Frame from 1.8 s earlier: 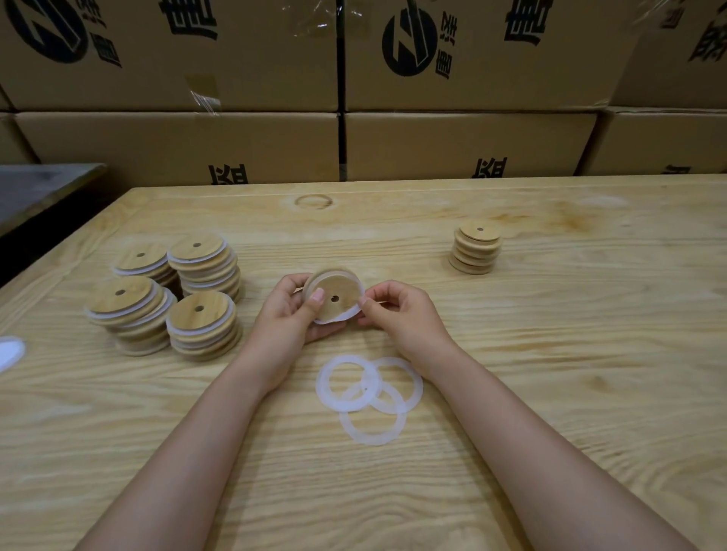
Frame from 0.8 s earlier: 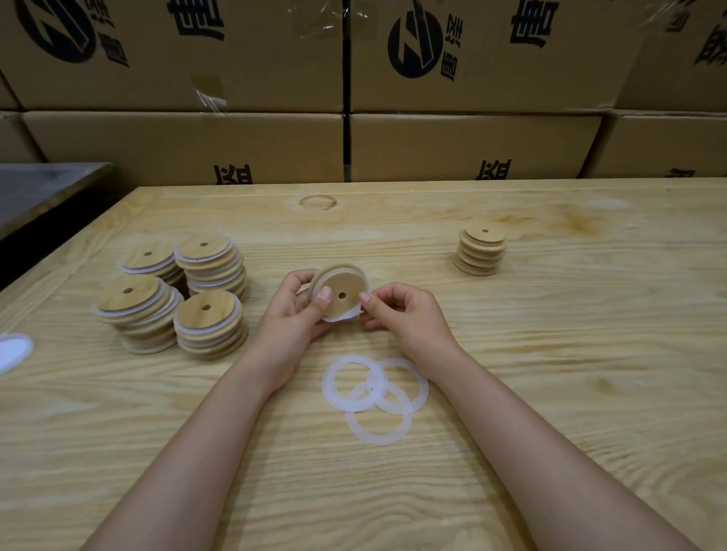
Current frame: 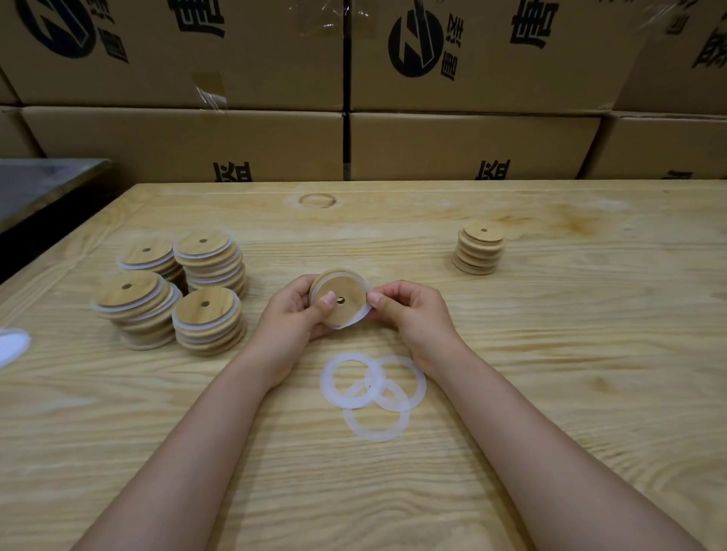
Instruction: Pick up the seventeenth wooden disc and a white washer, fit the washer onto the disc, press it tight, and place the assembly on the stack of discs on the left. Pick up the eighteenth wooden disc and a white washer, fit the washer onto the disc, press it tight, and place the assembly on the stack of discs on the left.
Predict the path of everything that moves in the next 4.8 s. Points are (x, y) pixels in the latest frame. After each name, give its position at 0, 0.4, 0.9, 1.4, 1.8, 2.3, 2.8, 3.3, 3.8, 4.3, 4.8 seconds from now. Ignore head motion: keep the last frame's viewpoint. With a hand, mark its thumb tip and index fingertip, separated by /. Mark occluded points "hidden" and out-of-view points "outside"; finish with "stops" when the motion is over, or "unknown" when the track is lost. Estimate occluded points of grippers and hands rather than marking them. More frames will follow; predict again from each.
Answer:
wooden disc with centre hole: (340, 299) (337, 297) (335, 295) (335, 293) (332, 293) (334, 292) (325, 281) (198, 278) (190, 290) stops
white ring washer: (342, 301) (339, 300) (336, 297) (335, 294) (333, 294) (334, 293) (325, 282) (198, 278) (190, 292) stops
left hand: (334, 294)/(342, 284) (331, 292)/(340, 282) (328, 291)/(336, 282) (327, 288)/(339, 279) (322, 281)/(331, 269) (362, 307)/(327, 266) (348, 288)/(307, 249) (233, 273)/(164, 262) (219, 288)/(157, 277) (308, 286)/(317, 267) (341, 309)/(343, 311)
right hand: (365, 297)/(367, 301) (360, 299)/(364, 302) (356, 304)/(360, 308) (359, 302)/(360, 307) (351, 307)/(351, 281) (356, 304)/(356, 286) (369, 289)/(361, 293) (370, 287)/(361, 293) (372, 290)/(361, 294) (372, 289)/(359, 295) (386, 282)/(376, 286)

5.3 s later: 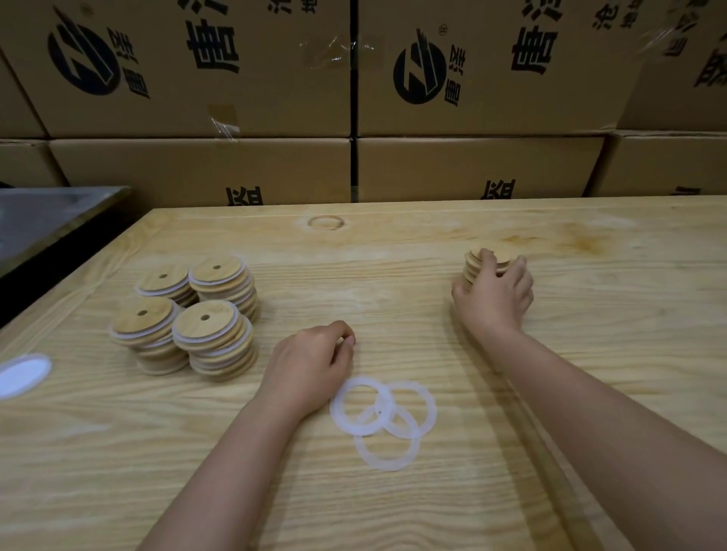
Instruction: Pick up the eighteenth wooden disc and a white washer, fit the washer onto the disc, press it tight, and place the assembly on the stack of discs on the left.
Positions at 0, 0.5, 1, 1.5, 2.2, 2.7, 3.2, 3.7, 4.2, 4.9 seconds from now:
wooden disc with centre hole: (490, 258) (493, 262) (368, 309) (344, 308) (364, 321) (371, 327) (377, 327) (369, 328) stops
white ring washer: (362, 407) (362, 407) (362, 407) (362, 407) (379, 349) (379, 337) (377, 328) stops
left hand: (349, 332)/(351, 335) (344, 332)/(348, 339) (352, 298)/(370, 316) (332, 304)/(344, 309) (356, 319)/(359, 299) (362, 325)/(366, 302) (361, 318)/(358, 319) (349, 316)/(347, 321) (351, 316)/(350, 319) (341, 314)/(345, 321)
right hand: (461, 279)/(485, 250) (482, 264)/(494, 251) (364, 334)/(374, 299) (349, 394)/(344, 364) (382, 322)/(379, 321) (380, 317)/(385, 317) (385, 309)/(389, 306) (381, 312)/(382, 312) (384, 310)/(386, 311) (389, 307)/(390, 309)

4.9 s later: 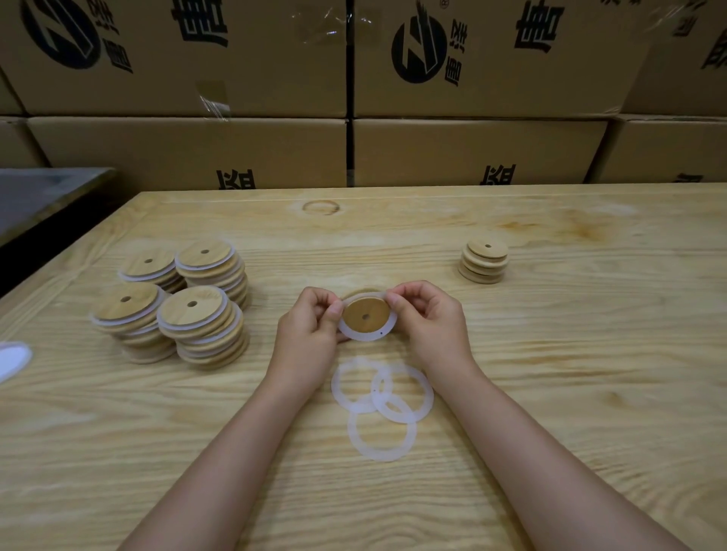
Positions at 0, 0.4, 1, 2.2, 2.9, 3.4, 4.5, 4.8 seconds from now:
wooden disc with centre hole: (366, 312) (362, 308) (362, 305) (362, 302) (353, 303) (348, 300) stops
white ring washer: (367, 316) (363, 311) (364, 304) (363, 298) (354, 305) (349, 301) stops
left hand: (335, 301)/(340, 308) (332, 299)/(336, 302) (332, 307)/(337, 296) (340, 310)/(334, 300) (344, 299)/(331, 286) stops
right hand: (385, 294)/(386, 296) (383, 299)/(384, 303) (389, 307)/(387, 306) (386, 303)/(388, 305) (377, 306)/(380, 307) (375, 305)/(376, 307) stops

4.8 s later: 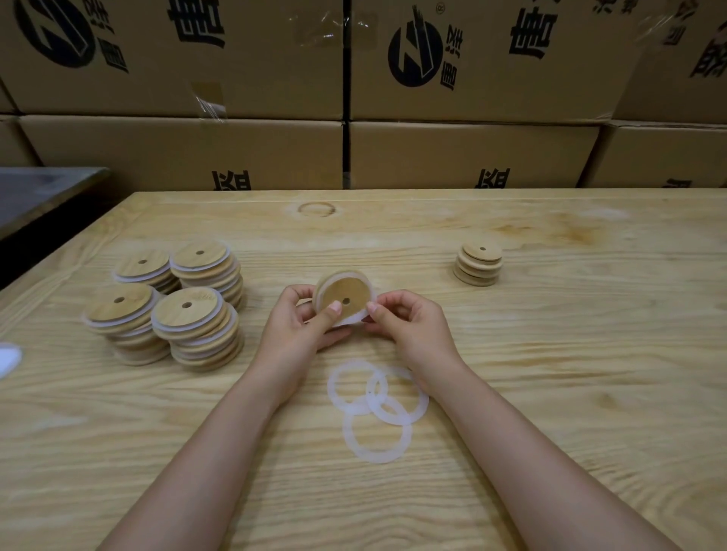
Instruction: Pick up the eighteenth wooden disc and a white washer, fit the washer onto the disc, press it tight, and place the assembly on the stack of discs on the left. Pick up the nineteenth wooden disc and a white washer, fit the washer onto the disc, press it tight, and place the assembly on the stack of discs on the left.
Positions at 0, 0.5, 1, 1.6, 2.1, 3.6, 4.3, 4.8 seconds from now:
wooden disc with centre hole: (344, 298) (342, 306) (340, 303) (337, 300) (336, 300) hidden (259, 306) (259, 306)
white ring washer: (345, 300) (344, 308) (342, 306) (338, 302) (336, 300) hidden (259, 309) (259, 309)
left hand: (336, 301)/(326, 293) (337, 297)/(346, 298) (334, 295)/(343, 291) (329, 291)/(334, 287) (327, 289)/(337, 282) (311, 339)/(315, 321) (323, 329)/(315, 309) (332, 325)/(334, 310)
right hand: (367, 305)/(368, 309) (371, 307)/(369, 311) (368, 303)/(367, 308) (362, 311)/(363, 316) (359, 310)/(358, 317) (367, 304)/(358, 302) (436, 280)/(444, 256) (468, 261)/(480, 249)

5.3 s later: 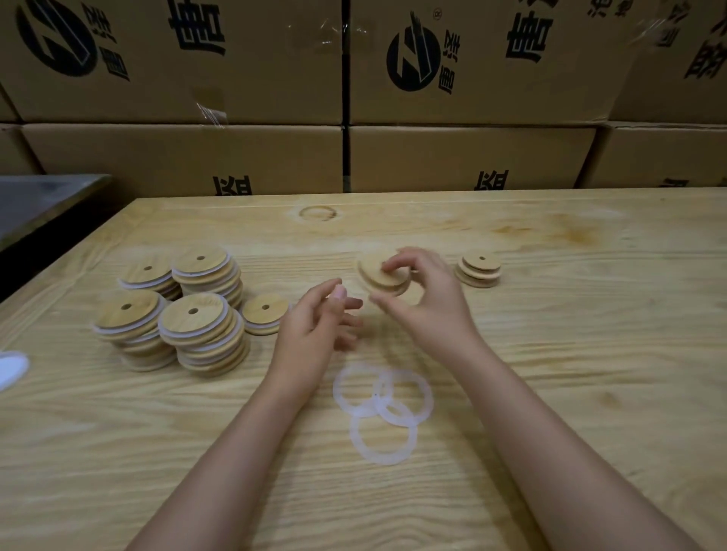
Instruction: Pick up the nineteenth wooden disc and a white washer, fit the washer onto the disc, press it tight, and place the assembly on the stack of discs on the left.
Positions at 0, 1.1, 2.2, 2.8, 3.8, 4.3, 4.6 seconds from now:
wooden disc with centre hole: (383, 273) (360, 316) (365, 318) (364, 318) (363, 315) (354, 318) (351, 313)
white ring washer: (402, 398) (370, 335) (367, 319) (363, 321) (363, 319) (355, 316) (350, 311)
left hand: (344, 290)/(349, 281) (359, 318)/(364, 291) (348, 307)/(346, 311) (344, 305)/(344, 308) (346, 304)/(356, 285) (328, 301)/(341, 296) (325, 298)/(337, 293)
right hand: (368, 291)/(381, 270) (379, 315)/(383, 316) (381, 302)/(381, 304) (381, 300)/(379, 305) (381, 304)/(381, 308) (376, 309)/(377, 313) (370, 314)/(373, 319)

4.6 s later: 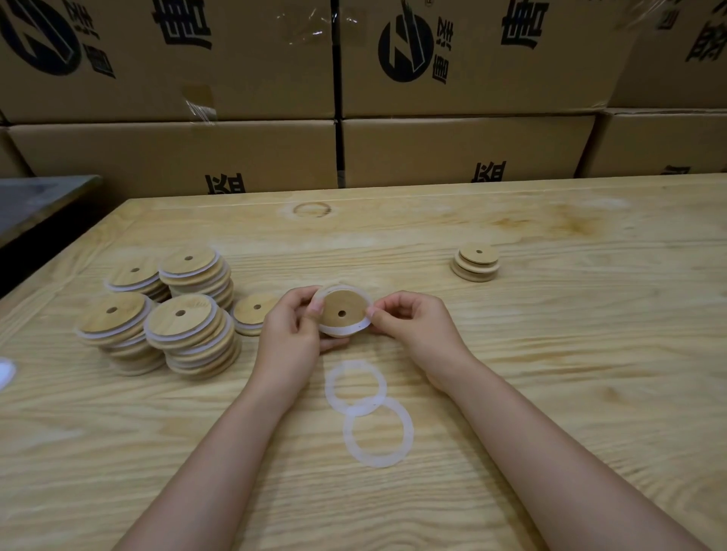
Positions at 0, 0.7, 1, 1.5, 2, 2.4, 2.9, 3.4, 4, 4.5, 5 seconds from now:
left hand: (317, 297)/(329, 291) (308, 294)/(323, 287) (313, 298)/(323, 285) (322, 292)/(335, 295) (313, 288)/(330, 292) (324, 288)/(329, 280) (307, 286)/(320, 284) (328, 295)/(321, 288) (317, 290)/(319, 289) (321, 290)/(319, 290) (319, 291)/(320, 280)
right hand: (363, 312)/(367, 317) (360, 314)/(362, 319) (363, 312)/(364, 314) (363, 312)/(365, 316) (360, 309)/(360, 315) (357, 310)/(362, 317) (364, 313)/(362, 317) (360, 309)/(363, 312) (361, 312)/(362, 316) (361, 314)/(356, 324) (352, 315)/(353, 330)

